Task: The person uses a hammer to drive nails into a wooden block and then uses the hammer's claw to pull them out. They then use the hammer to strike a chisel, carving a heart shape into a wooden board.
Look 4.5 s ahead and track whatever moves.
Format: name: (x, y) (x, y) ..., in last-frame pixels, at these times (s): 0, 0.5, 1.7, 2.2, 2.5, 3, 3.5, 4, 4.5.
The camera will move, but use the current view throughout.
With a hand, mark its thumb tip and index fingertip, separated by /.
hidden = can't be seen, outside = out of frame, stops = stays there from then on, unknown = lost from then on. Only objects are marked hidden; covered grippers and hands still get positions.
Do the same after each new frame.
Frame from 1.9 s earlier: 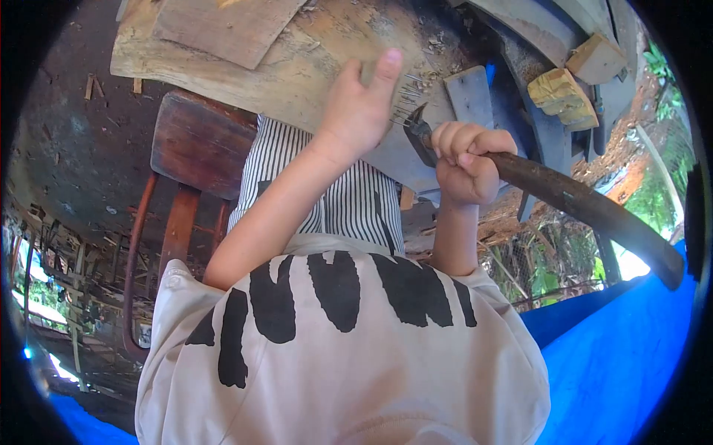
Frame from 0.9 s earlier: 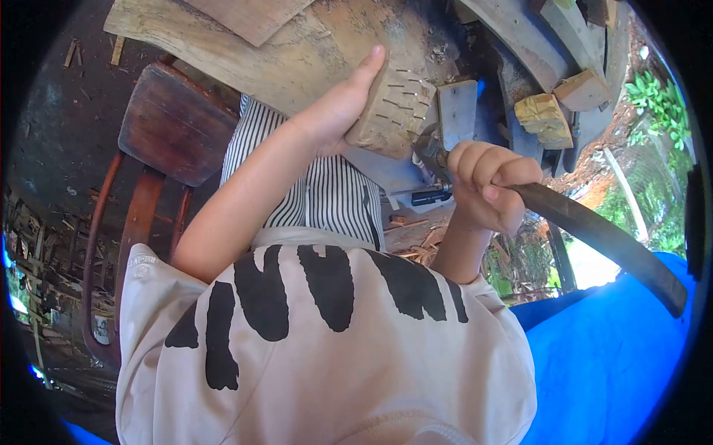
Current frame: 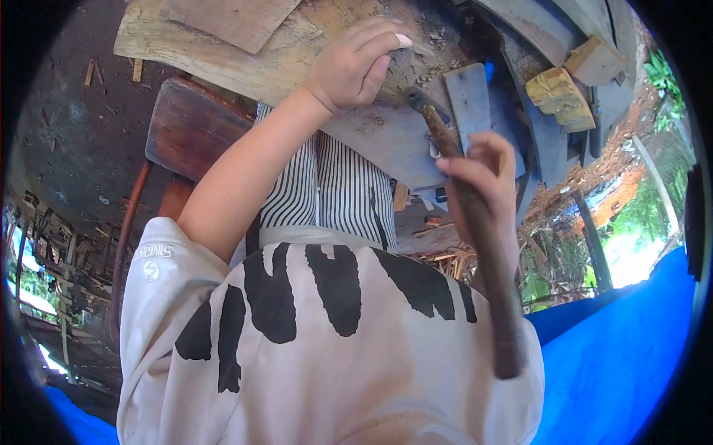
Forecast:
claw hammer with wooden handle: (471, 206) (460, 204) (456, 199) (446, 214) (438, 203) (424, 220) (462, 195) (466, 203) (435, 194)
small wooden block studded with nails: (390, 67) (389, 69) (403, 78) (388, 81) (386, 67) (379, 75) (382, 78) (388, 80) (390, 77)
left hand: (389, 55)/(405, 40) (384, 59)/(400, 40) (430, 56)/(440, 54) (412, 67)/(411, 60) (416, 32)/(411, 28) (398, 36)/(403, 24) (389, 48)/(381, 40) (379, 55)/(373, 41) (420, 33)/(416, 17)
right hand: (449, 197)/(443, 178) (438, 109)/(416, 106) (447, 89)/(441, 104) (433, 109)/(427, 120) (416, 95)/(418, 106) (413, 109)/(411, 119) (433, 81)/(436, 88) (477, 99)/(464, 104) (445, 86)/(438, 93)

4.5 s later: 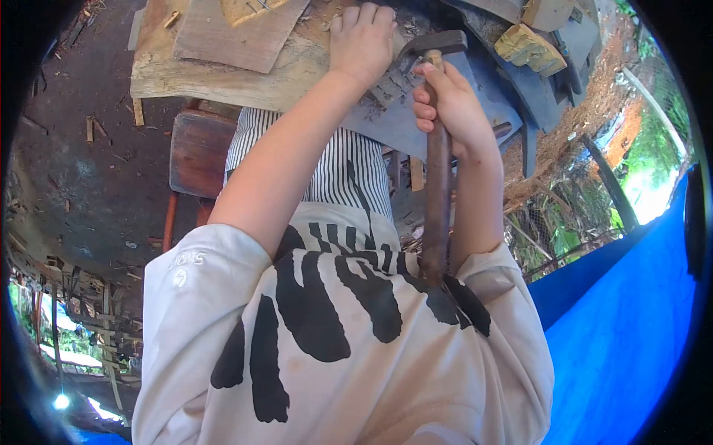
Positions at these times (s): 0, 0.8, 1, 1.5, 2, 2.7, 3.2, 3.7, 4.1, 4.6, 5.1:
claw hammer with wooden handle: (439, 150) (467, 151) (465, 153) (469, 152) (444, 149) (431, 161) (427, 174) (448, 169) (433, 152) (448, 157) (440, 150)
small wooden block studded with nails: (381, 69) (377, 68) (375, 67) (375, 69) (349, 83) (339, 92) (348, 87) (342, 86) (342, 86) (342, 86) (364, 86)
left hand: (395, 29)/(388, 16) (385, 30)/(389, 10) (384, 30)/(390, 12) (381, 33)/(385, 13) (345, 93)/(354, 58) (334, 95)/(347, 69) (337, 103)/(345, 58) (369, 70)/(360, 35) (367, 67)/(364, 43) (260, 3)/outside (370, 106)/(370, 55)
right hand: (425, 66)/(421, 73) (424, 66)/(420, 76) (422, 74)/(420, 81) (428, 79)/(423, 85) (391, 80)/(387, 88) (389, 94)/(382, 100) (385, 107)/(377, 111) (425, 95)/(410, 97) (411, 82)/(394, 82) (427, 82)/(424, 85) (418, 82)/(421, 86)

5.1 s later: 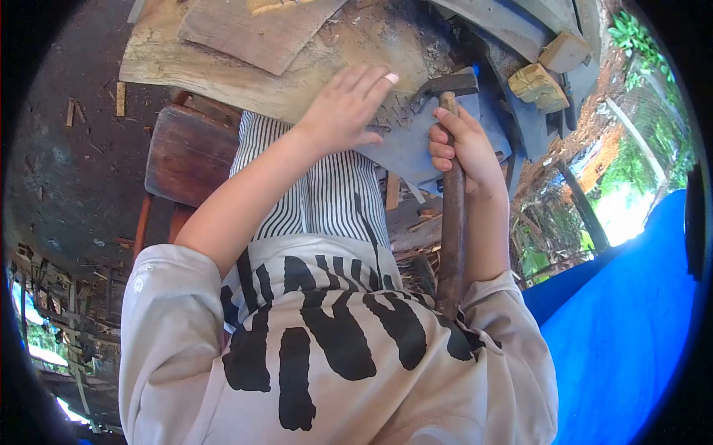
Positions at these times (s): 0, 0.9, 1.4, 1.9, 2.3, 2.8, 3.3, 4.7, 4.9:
claw hammer with wooden handle: (453, 184) (472, 206) (472, 218) (500, 230) (472, 219) (464, 213) (478, 204) (475, 177) (485, 181)
small wooden block studded with nails: (381, 107) (385, 115) (383, 114) (392, 114) (392, 114) (392, 114) (392, 114) (389, 102) (397, 105)
left hand: (381, 128)/(393, 75) (372, 126)/(403, 97) (370, 129)/(404, 99) (411, 130)/(405, 79) (420, 97)/(418, 103) outside (379, 121)/(405, 87) (394, 115)/(399, 62) (402, 115)/(417, 66)
right hand: (440, 112)/(442, 115) (438, 144)/(441, 143) (442, 151)/(440, 148) (490, 147)/(480, 143) (457, 139)/(449, 139) (460, 136)/(452, 140) (484, 134)/(474, 137) (449, 100)/(443, 114) (457, 105)/(450, 117)

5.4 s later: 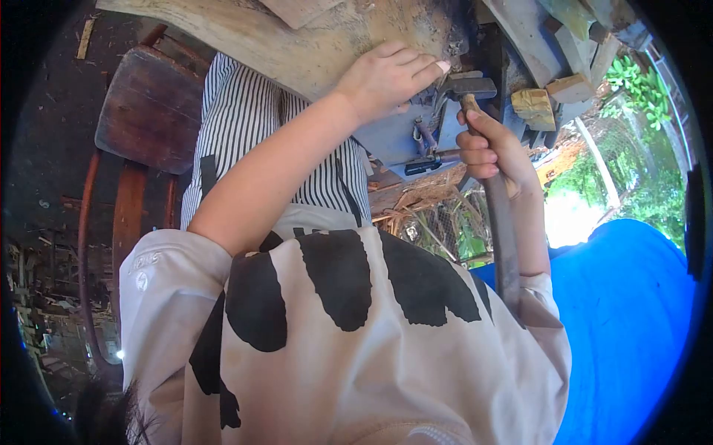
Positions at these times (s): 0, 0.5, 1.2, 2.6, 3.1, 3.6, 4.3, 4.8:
claw hammer with wooden handle: (492, 181) (489, 189) (512, 230) (451, 205) (453, 191) (442, 178) (469, 193) (474, 191)
left hand: (405, 100)/(449, 66) (396, 100)/(445, 72) (417, 113)/(455, 80) (367, 146)/(383, 135) (378, 0)/outside (413, 108)/(451, 66) (396, 107)/(438, 81) (396, 105)/(437, 88)
right hand: (473, 110)/(465, 116) (471, 125)/(464, 124) (501, 178)/(494, 175) (460, 153)/(453, 156) (469, 142)/(462, 144) (465, 128)/(452, 131) (472, 128)/(462, 134) (461, 134)/(459, 139)

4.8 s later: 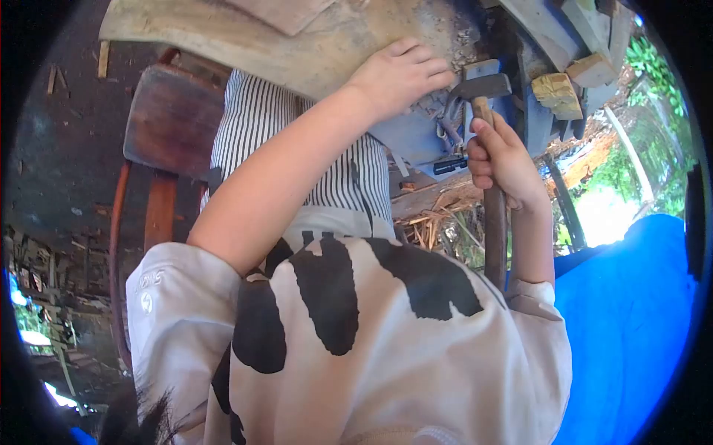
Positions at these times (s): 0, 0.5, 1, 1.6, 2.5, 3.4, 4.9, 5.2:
claw hammer with wooden handle: (494, 184) (501, 227) (478, 210) (459, 178) (472, 183) (479, 187) (478, 222) (477, 246)
small wooden block studded with nails: (423, 87) (423, 92) (422, 85) (422, 85) (419, 92) (409, 89) (416, 92) (417, 83)
left hand: (409, 100)/(447, 78) (414, 96)/(447, 67) (406, 125)/(413, 126) (368, 7)/outside (417, 111)/(446, 80) (408, 93)/(441, 72) (417, 109)/(448, 80) (395, 117)/(428, 75)
right hand: (475, 123)/(474, 129) (503, 169)/(489, 172) (491, 151)/(478, 156) (478, 121)/(467, 125) (458, 136)/(458, 138) (466, 121)/(462, 125) (469, 156)/(456, 155) (482, 189)/(468, 187)

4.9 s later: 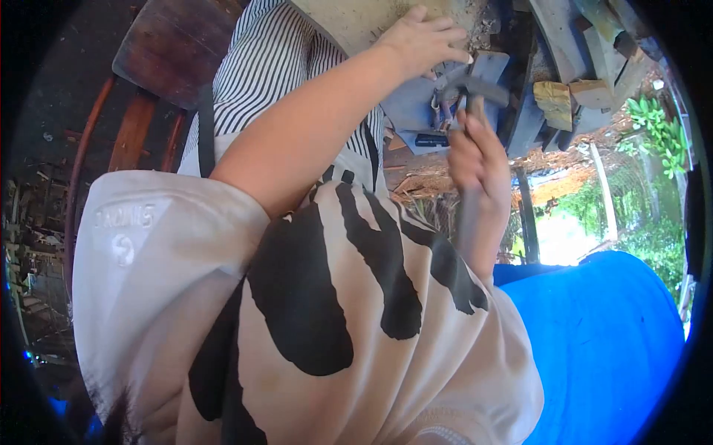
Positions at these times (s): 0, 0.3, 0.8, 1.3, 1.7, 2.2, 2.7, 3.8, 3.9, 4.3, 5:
claw hammer with wooden handle: (471, 180) (470, 198) (457, 166) (459, 146) (471, 139) (457, 129) (479, 151) (461, 139) (452, 144) (442, 145) (434, 140)
small wooden block studded with nails: (432, 61) (436, 54) (436, 54) (436, 54) (436, 54) (432, 54) (430, 61) (445, 68) (444, 68) (438, 69) (444, 68)
small metal nail: hidden hidden (437, 87) (450, 64) hidden hidden hidden hidden hidden hidden hidden
left hand: (431, 74)/(467, 59) (412, 74)/(452, 48) (442, 80)/(452, 69) (453, 65)/(457, 53) unknown
right hand: (475, 120)/(463, 117) (484, 147)/(472, 144) (466, 118)/(459, 117) (475, 106)/(465, 103) (493, 95)/(489, 101) (474, 77)/(472, 84) (472, 96)/(469, 100) (470, 99)/(470, 104) (458, 103)/(455, 105) (449, 106)/(447, 100) (449, 104)/(449, 101)

